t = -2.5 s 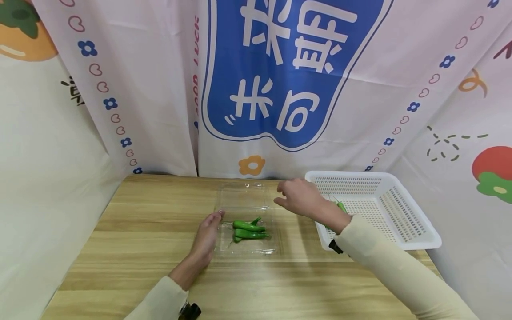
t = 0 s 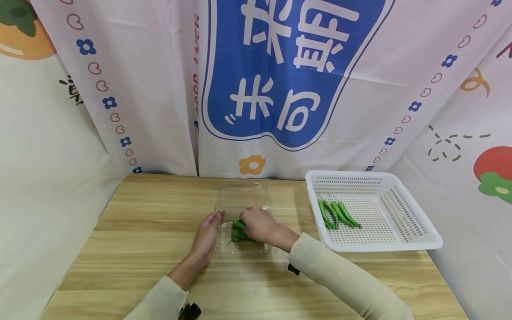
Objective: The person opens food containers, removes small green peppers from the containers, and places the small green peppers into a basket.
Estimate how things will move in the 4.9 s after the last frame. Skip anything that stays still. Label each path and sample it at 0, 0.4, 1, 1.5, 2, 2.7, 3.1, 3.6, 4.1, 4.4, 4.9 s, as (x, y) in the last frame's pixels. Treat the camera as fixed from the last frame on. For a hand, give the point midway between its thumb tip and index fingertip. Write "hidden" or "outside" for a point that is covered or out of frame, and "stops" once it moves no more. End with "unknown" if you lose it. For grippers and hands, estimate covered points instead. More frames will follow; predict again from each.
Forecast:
small green pepper: (242, 225) (241, 227) (242, 225) (248, 220) (256, 213) (278, 204) (292, 200) (307, 195) (326, 189) (337, 187) (349, 186)
right hand: (237, 228) (237, 230) (239, 227) (241, 223) (249, 217) (270, 208) (284, 204) (298, 199) (317, 193) (330, 191) (340, 190)

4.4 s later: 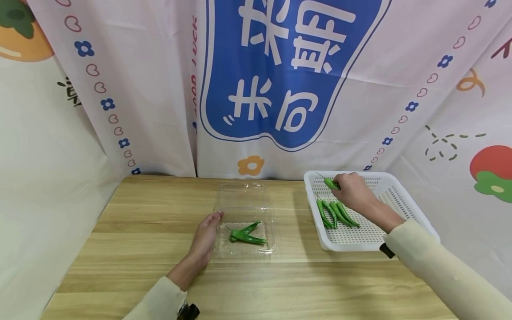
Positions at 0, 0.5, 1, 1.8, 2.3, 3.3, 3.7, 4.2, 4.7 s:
small green pepper: (335, 187) (347, 186) (355, 189) (364, 201) (361, 205) (355, 212) (350, 215) stops
right hand: (329, 191) (339, 190) (350, 191) (351, 197) (348, 200) (344, 209) (343, 212) (342, 206) (334, 196)

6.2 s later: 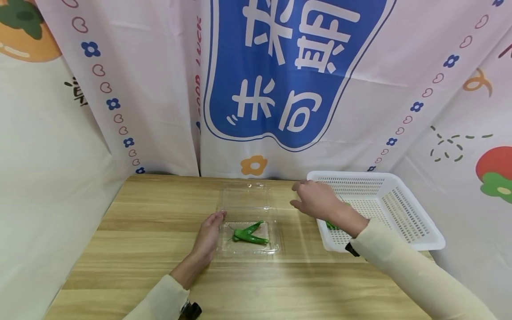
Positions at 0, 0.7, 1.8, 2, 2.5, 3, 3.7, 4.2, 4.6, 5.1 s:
small green pepper: (250, 238) (250, 238) (250, 238) (245, 236) (244, 236) (243, 237) (243, 233) (243, 230) (244, 226) (247, 219)
right hand: (286, 196) (260, 210) (244, 236) (243, 238) (241, 239) (241, 240) (243, 235) (243, 234) (244, 232) (247, 225)

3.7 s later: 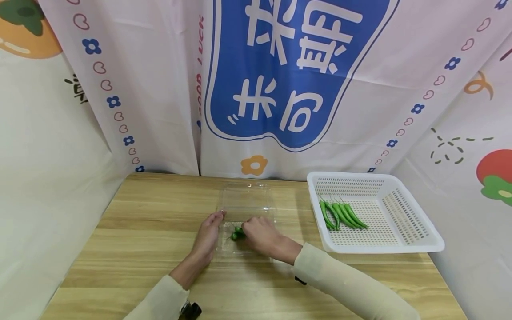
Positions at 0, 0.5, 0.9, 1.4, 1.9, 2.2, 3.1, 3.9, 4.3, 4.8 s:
small green pepper: (242, 233) (243, 230) (244, 226) (247, 219) (256, 208) (266, 203) (306, 177) (344, 176) (355, 184) (368, 194)
right hand: (243, 235) (243, 234) (244, 232) (247, 225) (252, 214) (260, 208) (300, 183) (338, 179) (350, 183) (362, 188)

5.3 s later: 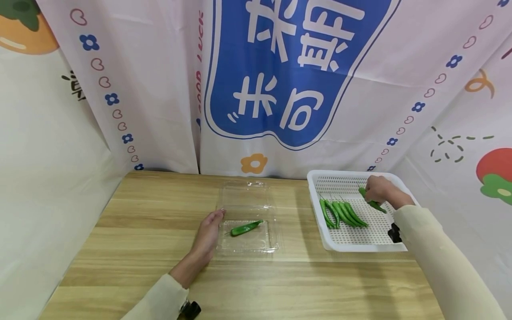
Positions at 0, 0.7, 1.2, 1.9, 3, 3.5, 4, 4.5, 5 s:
small green pepper: (371, 201) (365, 208) (363, 212) stops
right hand: (364, 196) (353, 203) unknown

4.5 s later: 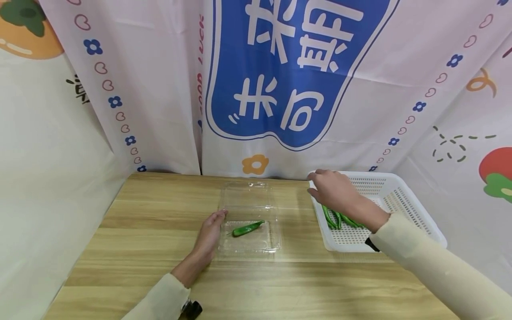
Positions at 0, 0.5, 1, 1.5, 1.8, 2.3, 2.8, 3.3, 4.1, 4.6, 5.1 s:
right hand: (302, 185) (281, 196) (262, 211) (251, 222) (248, 227) (243, 229) (239, 231) (236, 233) stops

